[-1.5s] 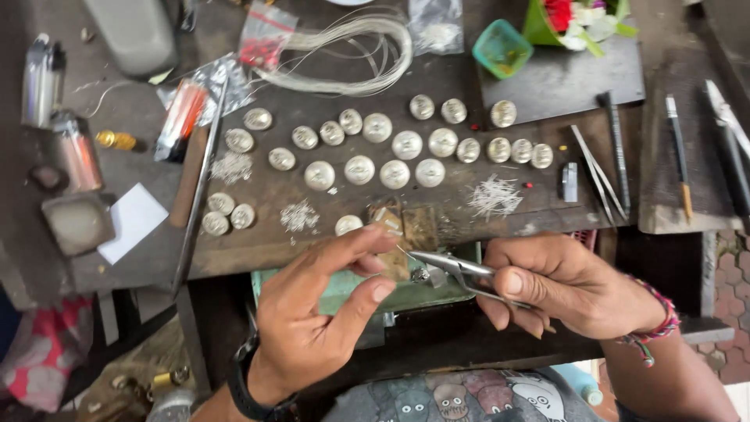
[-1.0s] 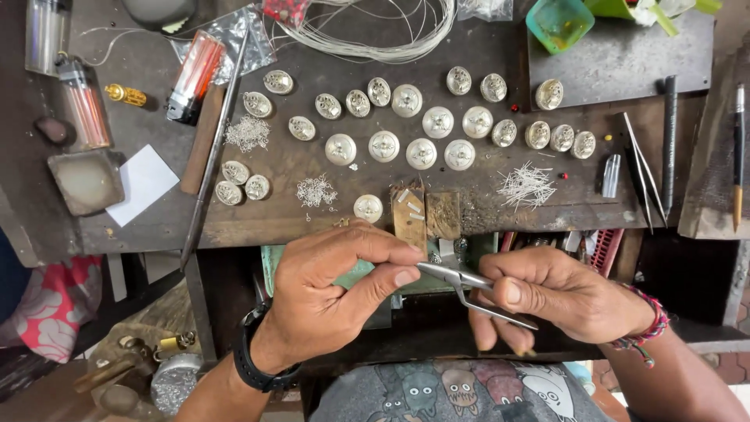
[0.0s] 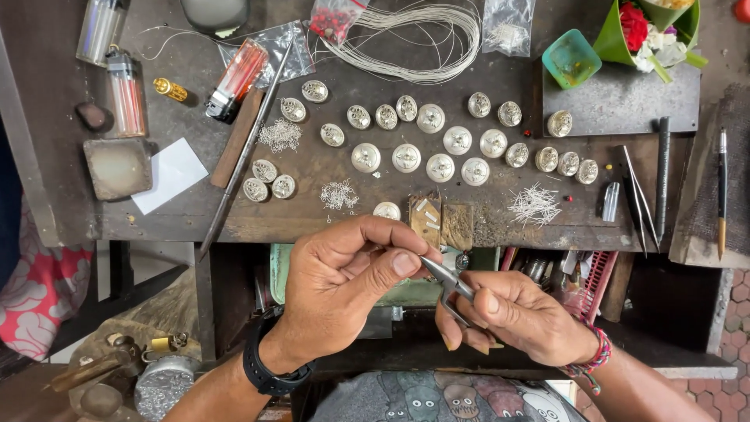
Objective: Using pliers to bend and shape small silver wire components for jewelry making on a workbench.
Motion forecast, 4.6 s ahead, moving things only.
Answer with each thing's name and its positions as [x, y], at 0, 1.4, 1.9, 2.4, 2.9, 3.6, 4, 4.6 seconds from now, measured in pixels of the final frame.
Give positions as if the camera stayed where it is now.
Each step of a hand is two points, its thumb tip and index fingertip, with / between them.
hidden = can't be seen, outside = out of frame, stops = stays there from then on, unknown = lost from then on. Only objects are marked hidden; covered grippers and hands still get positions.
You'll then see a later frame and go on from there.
steel needle-nose pliers: [452, 285] [454, 281] [455, 282] [456, 275] [459, 282] [463, 290] [454, 283] [469, 289]
small silver wire piece: [420, 257] [420, 255] [420, 257] [421, 253] [424, 262] [430, 272] [422, 266] [431, 269]
left hand: [413, 257]/[421, 249] [414, 254]/[424, 247] [416, 260]/[421, 250] [418, 259]/[424, 249] [418, 264]/[425, 260] [426, 278]/[427, 269] [419, 275]/[423, 265] [424, 275]/[431, 265]
right hand: [483, 299]/[490, 328] [484, 297]/[494, 325] [474, 305]/[477, 313] [466, 299]/[475, 284] [487, 301]/[474, 331] [483, 314]/[488, 320] [464, 308]/[471, 292] [498, 312]/[510, 330]

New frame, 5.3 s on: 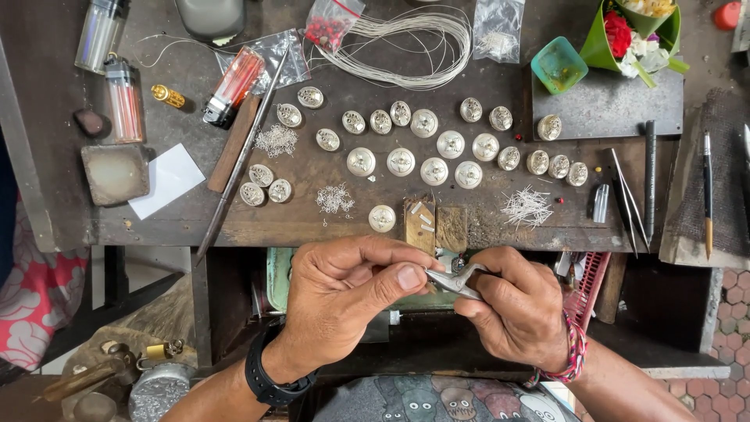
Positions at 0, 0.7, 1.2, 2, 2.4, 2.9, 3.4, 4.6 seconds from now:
steel needle-nose pliers: [458, 281] [452, 280] [470, 286] [478, 279] [471, 280] [462, 282] stops
left hand: [423, 272]/[428, 262] [412, 269]/[419, 263] [421, 276]/[430, 271] [431, 262]/[444, 252] [429, 263]/[439, 255] [424, 262]/[433, 254] stops
right hand: [467, 308]/[477, 287] [468, 305]/[473, 291] [505, 309]/[533, 307] [509, 298]/[515, 303] [497, 300]/[498, 305] [484, 301]/[495, 310] stops

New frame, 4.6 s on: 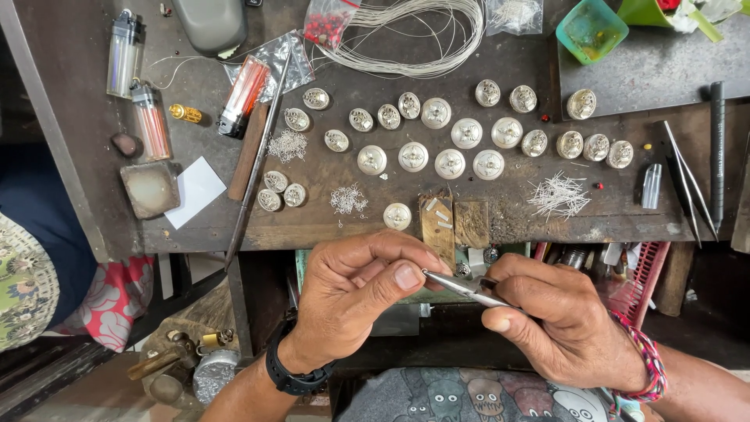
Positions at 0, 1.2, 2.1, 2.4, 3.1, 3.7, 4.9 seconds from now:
steel needle-nose pliers: [471, 290] [455, 290] [466, 294] [469, 297] [463, 297] [453, 296] [441, 294]
small silver wire piece: [424, 271] [410, 268] [421, 265] [420, 272] [415, 275] [409, 271] [402, 269]
left hand: [419, 272]/[433, 266] [391, 263]/[413, 262] [404, 276]/[413, 249] [409, 273]/[414, 259] [406, 267]/[411, 267] [394, 269]/[395, 266] [390, 264]/[399, 274]
right hand: [493, 317]/[507, 321] [484, 313]/[487, 341] [500, 309]/[519, 338] [506, 307]/[531, 340] [497, 309]/[525, 336] [475, 319]/[490, 342] [469, 319]/[476, 347]

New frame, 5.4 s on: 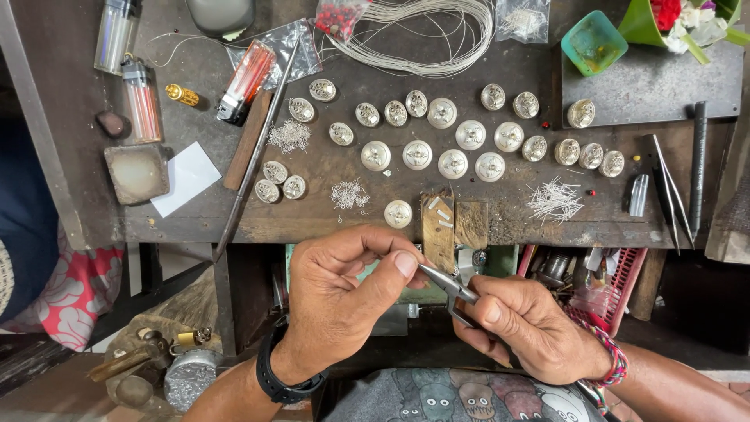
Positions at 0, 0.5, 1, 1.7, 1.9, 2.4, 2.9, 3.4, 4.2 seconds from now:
steel needle-nose pliers: [454, 288] [511, 286] [532, 278] [461, 273] [461, 274] [466, 276] [466, 275] [464, 271] [480, 283]
small silver wire piece: [418, 264] [446, 270] [480, 291] [425, 251] [425, 252] [430, 253] [430, 252] [426, 253] [440, 263]
left hand: [410, 255]/[418, 263] [440, 263]/[446, 270] [475, 289]/[473, 290] [419, 256]/[422, 251] [419, 255]/[422, 252] [428, 260]/[426, 255] [427, 260]/[428, 252] [422, 255]/[426, 251] [446, 269]/[450, 251]
right hand: [481, 307]/[494, 338] [479, 309]/[521, 305] [489, 292]/[538, 296] [483, 303]/[484, 289] [483, 302]/[486, 292] [491, 303]/[492, 308] [489, 301]/[497, 310] [483, 300]/[492, 290] [505, 307]/[514, 316]

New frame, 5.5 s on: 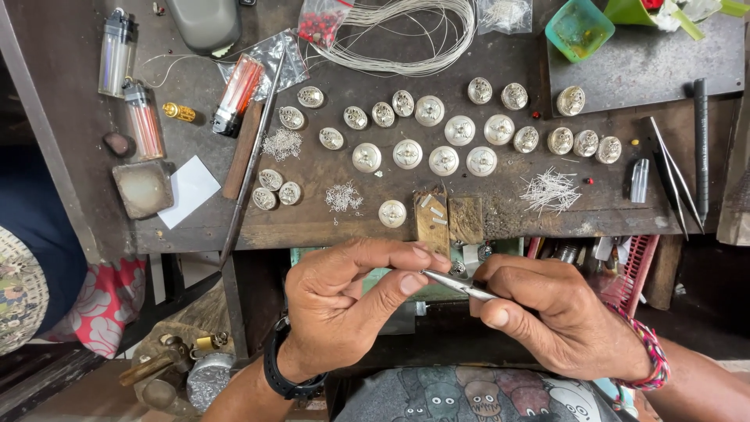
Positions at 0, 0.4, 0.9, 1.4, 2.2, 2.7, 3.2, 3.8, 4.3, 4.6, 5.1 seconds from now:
steel needle-nose pliers: [465, 287] [465, 284] [462, 282] [457, 280] [456, 282] [453, 283] [453, 280] [451, 279] [451, 280] [454, 282] [455, 289]
small silver wire piece: [423, 271] [422, 269] [415, 266] [410, 264] [410, 263] [410, 262] [411, 260] [407, 260] [407, 263] [407, 263] [409, 269]
left hand: [422, 276]/[424, 263] [420, 276]/[419, 262] [406, 265]/[411, 267] [407, 266]/[412, 267] [403, 263]/[410, 270] [402, 262]/[409, 266] [402, 261]/[410, 265] [393, 258]/[405, 263] [395, 259]/[405, 266] [397, 258]/[407, 266] [402, 259]/[409, 266]
right hand: [492, 309]/[502, 321] [488, 311]/[505, 314] [482, 307]/[496, 307] [476, 306]/[487, 298] [472, 304]/[496, 310] [468, 304]/[489, 311] [468, 302]/[489, 310] [464, 306]/[478, 302] [467, 305]/[479, 306] [469, 305]/[488, 307] [485, 308]/[487, 338]

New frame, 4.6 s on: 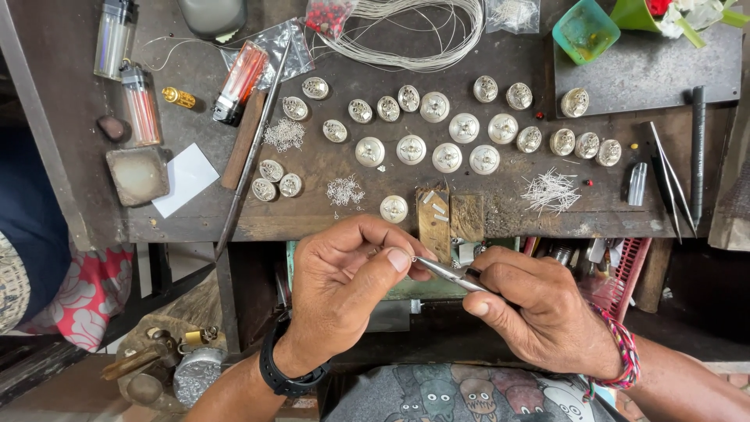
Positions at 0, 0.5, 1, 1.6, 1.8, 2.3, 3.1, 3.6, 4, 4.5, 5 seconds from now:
steel needle-nose pliers: [458, 278] [461, 285] [462, 288] [466, 275] [467, 277] [468, 277] [468, 276] [456, 277] [501, 267] [547, 247] [638, 212]
left hand: [406, 251]/[415, 260] [411, 252]/[417, 259] [415, 260]/[422, 262] [429, 263]/[430, 239] [429, 264]/[432, 245] [431, 267]/[431, 249] [432, 263]/[433, 248] [415, 252]/[406, 237] [349, 218]/[348, 194] [335, 214]/[337, 198] [370, 222]/[369, 214]
right hand: [474, 301]/[491, 304] [493, 303]/[491, 334] [495, 306]/[469, 346] [480, 303]/[503, 310] [484, 303]/[499, 305] [486, 302]/[509, 310] [485, 303]/[506, 308] [477, 307]/[492, 302] [513, 304]/[531, 298] [552, 285]/[574, 291] [642, 258]/[620, 253]

